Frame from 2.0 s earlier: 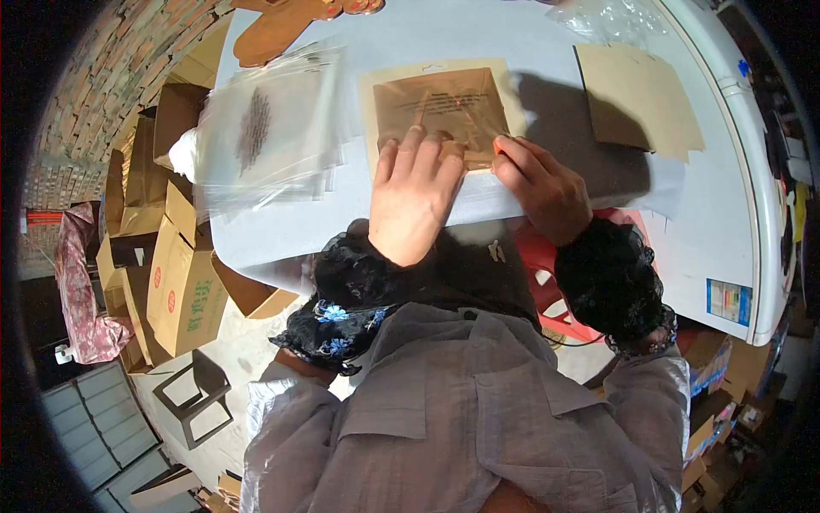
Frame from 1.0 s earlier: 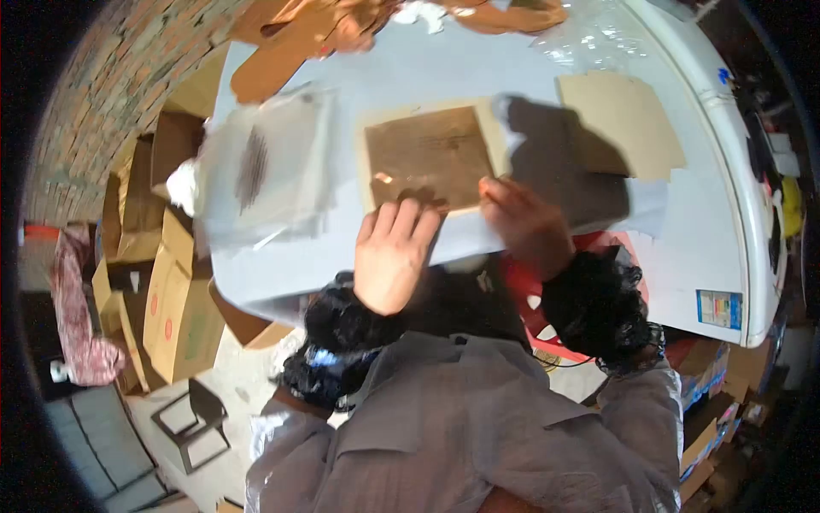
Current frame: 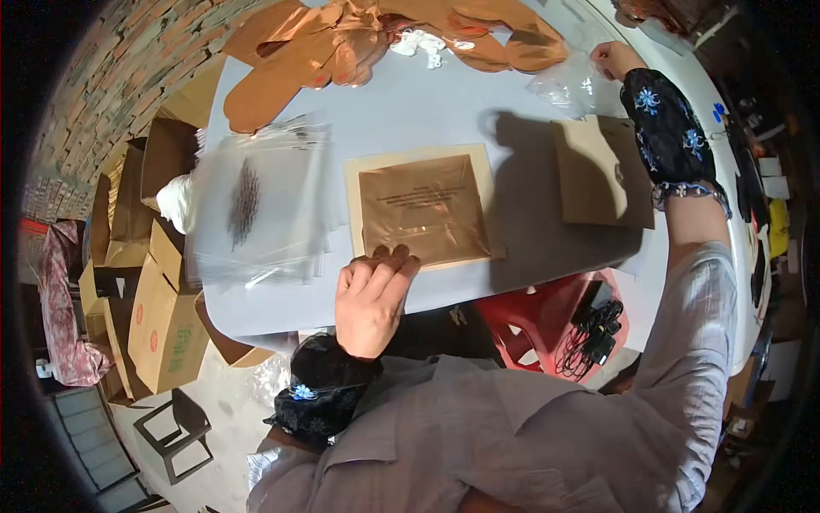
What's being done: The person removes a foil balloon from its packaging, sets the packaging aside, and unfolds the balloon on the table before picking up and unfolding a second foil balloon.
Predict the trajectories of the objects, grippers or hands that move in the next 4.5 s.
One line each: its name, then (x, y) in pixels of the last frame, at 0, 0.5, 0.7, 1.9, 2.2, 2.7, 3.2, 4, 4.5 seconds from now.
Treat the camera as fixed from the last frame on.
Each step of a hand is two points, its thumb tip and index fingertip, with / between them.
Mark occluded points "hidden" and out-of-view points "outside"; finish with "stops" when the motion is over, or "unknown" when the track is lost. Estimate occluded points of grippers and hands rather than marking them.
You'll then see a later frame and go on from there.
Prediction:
thin translucent plastic strip: hidden hidden hidden (525, 259) (524, 262) (515, 275) (518, 261) (505, 256) (501, 252)
left hand: (399, 285)/(414, 261) (400, 283)/(409, 261) (399, 282)/(409, 261) (422, 279)/(427, 257) (448, 273)/(437, 255) (455, 262)/(447, 242) (447, 260)/(449, 241) (436, 260)/(440, 247) (433, 257)/(434, 253)
right hand: (593, 59)/(592, 62) (589, 63)/(593, 66) (584, 62)/(588, 64) (541, 280)/(546, 270) (537, 289)/(545, 282) (521, 304)/(531, 305) (513, 289)/(522, 286) (507, 275)/(510, 268) (507, 272)/(515, 268)

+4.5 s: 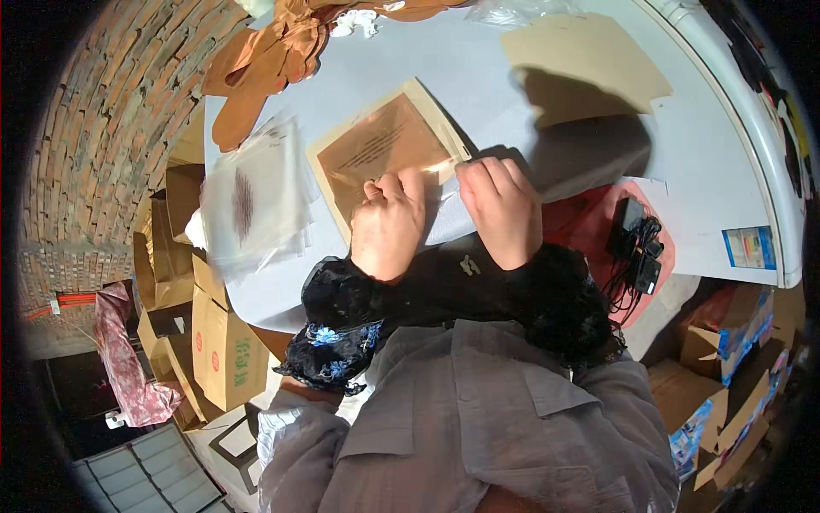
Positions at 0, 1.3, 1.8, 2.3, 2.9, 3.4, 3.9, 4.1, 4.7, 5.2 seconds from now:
thin translucent plastic strip: (450, 167) (427, 168) hidden hidden hidden hidden hidden hidden (423, 170) (459, 148)
left hand: (398, 194)/(395, 189) (408, 188)/(397, 181) (408, 185)/(398, 180) (401, 187)/(397, 184) (399, 186)/(399, 185) (404, 148)/(391, 117) (392, 156)/(383, 115) (398, 156)/(385, 108) (411, 181)/(394, 151) (406, 179)/(396, 159)
right hand: (466, 186)/(468, 178) (447, 184)/(446, 176) (441, 186)/(442, 173) (443, 176)/(450, 177) (438, 161)/(439, 160) (439, 162)/(442, 158) (443, 157)/(452, 161) (443, 153)/(453, 156) (440, 185)/(446, 183) (515, 128)/(525, 124)

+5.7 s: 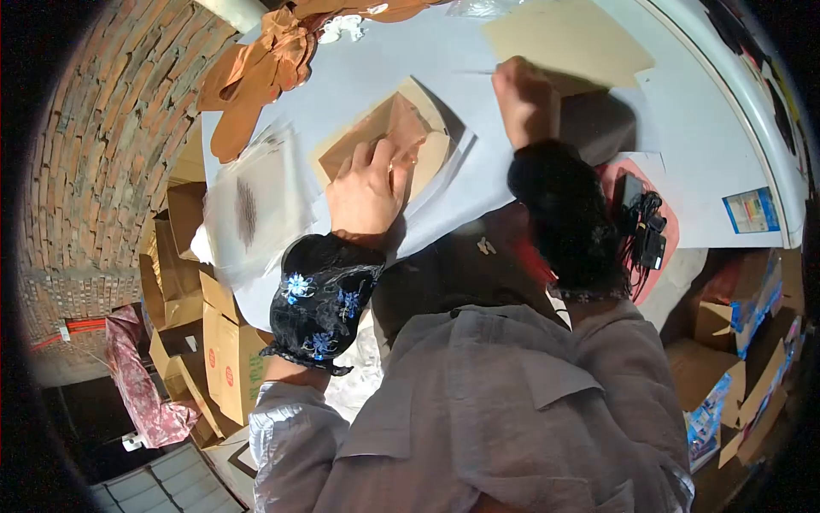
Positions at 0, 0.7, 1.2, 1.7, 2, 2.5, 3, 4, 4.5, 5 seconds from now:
left hand: (403, 160)/(391, 148) (392, 167)/(382, 156) (393, 168)/(385, 157) (394, 169)/(388, 159) (397, 168)/(388, 158) (398, 169)/(387, 149) (401, 169)/(398, 121) (411, 172)/(407, 137) (409, 169)/(418, 124) (410, 166)/(419, 123)
right hand: (502, 70)/(507, 73) (413, 188)/(416, 160) (402, 176)/(418, 182) (403, 175)/(412, 185) (403, 173)/(411, 182) (406, 178)/(416, 181) (408, 175)/(418, 163) (415, 210)/(419, 180) (401, 174)/(410, 182) (400, 167)/(412, 177)

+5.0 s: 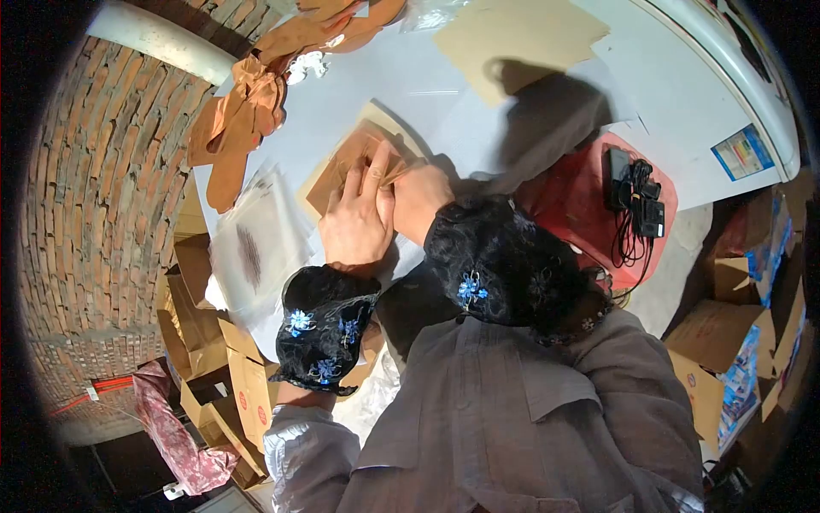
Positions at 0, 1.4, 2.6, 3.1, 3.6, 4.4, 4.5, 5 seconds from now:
left hand: (387, 186)/(386, 144) (396, 191)/(372, 145) (377, 192)/(361, 149) unknown
right hand: (380, 189)/(394, 196) (397, 233)/(415, 202) (389, 195)/(399, 186) (382, 191)/(397, 190) (390, 195)/(398, 202) (397, 195)/(402, 194) (400, 191)/(404, 190) (387, 203)/(407, 199)

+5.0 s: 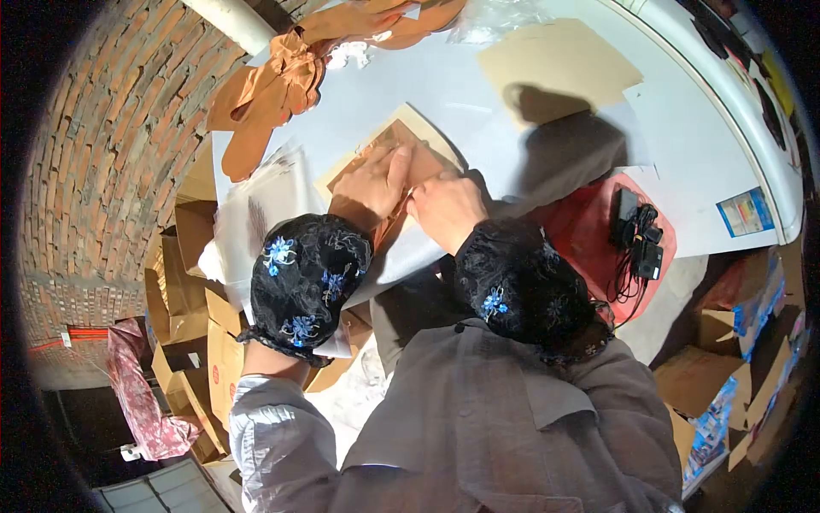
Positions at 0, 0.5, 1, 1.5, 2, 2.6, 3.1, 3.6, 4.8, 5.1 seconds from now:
clear packet with folded brown item on cream card: (391, 169) (397, 171) (392, 180) stops
thin translucent plastic strip: (471, 104) (471, 104) hidden hidden hidden hidden hidden hidden (479, 188) (469, 179)
left hand: (403, 163)/(405, 148) (425, 176)/(410, 147) (426, 182)/(407, 167) (327, 198)/(329, 181) (405, 249)/(367, 208) (402, 244)/(369, 209) unknown
right hand: (408, 203)/(427, 202) (452, 222)/(446, 207) (384, 126)/(370, 116) (367, 161)/(366, 145) (362, 177)/(355, 152) (353, 204)/(335, 164) (395, 200)/(377, 157) (480, 116)/(479, 108) (501, 205)/(504, 197) (477, 187)/(482, 178)

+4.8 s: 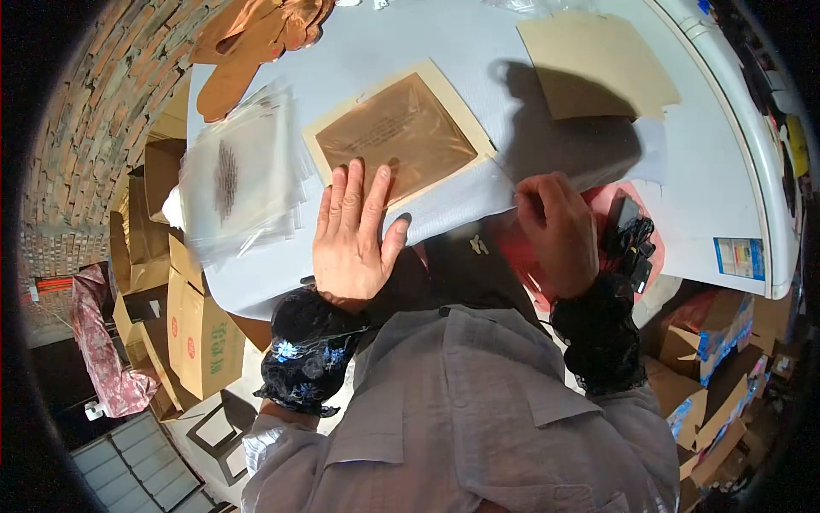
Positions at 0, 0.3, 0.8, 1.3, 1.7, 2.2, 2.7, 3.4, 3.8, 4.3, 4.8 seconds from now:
clear packet with folded brown item on cream card: (398, 140) (398, 140) (398, 140) (398, 140) (398, 140) (404, 141) (396, 147) (391, 152) stops
thin translucent plastic strip: (504, 174) (494, 161) (482, 163) hidden hidden hidden hidden hidden hidden hidden hidden
left hand: (401, 218)/(384, 169) (401, 218)/(386, 171) (401, 220)/(385, 172) (401, 220)/(385, 171) (403, 221)/(383, 177) (410, 245)/(388, 188) (402, 247)/(387, 189) (360, 290)/(343, 259) (365, 255)/(346, 234) (366, 259)/(356, 243) (373, 253)/(362, 237)
right hand: (523, 199)/(529, 191) (500, 171)/(509, 164) (492, 175)/(505, 168) (487, 177)/(491, 164) (512, 186)/(507, 167) (519, 207)/(506, 162) (402, 161)/(377, 132) (409, 181)/(371, 135) (409, 179)/(370, 136) (407, 189)/(374, 135) (410, 181)/(372, 136)

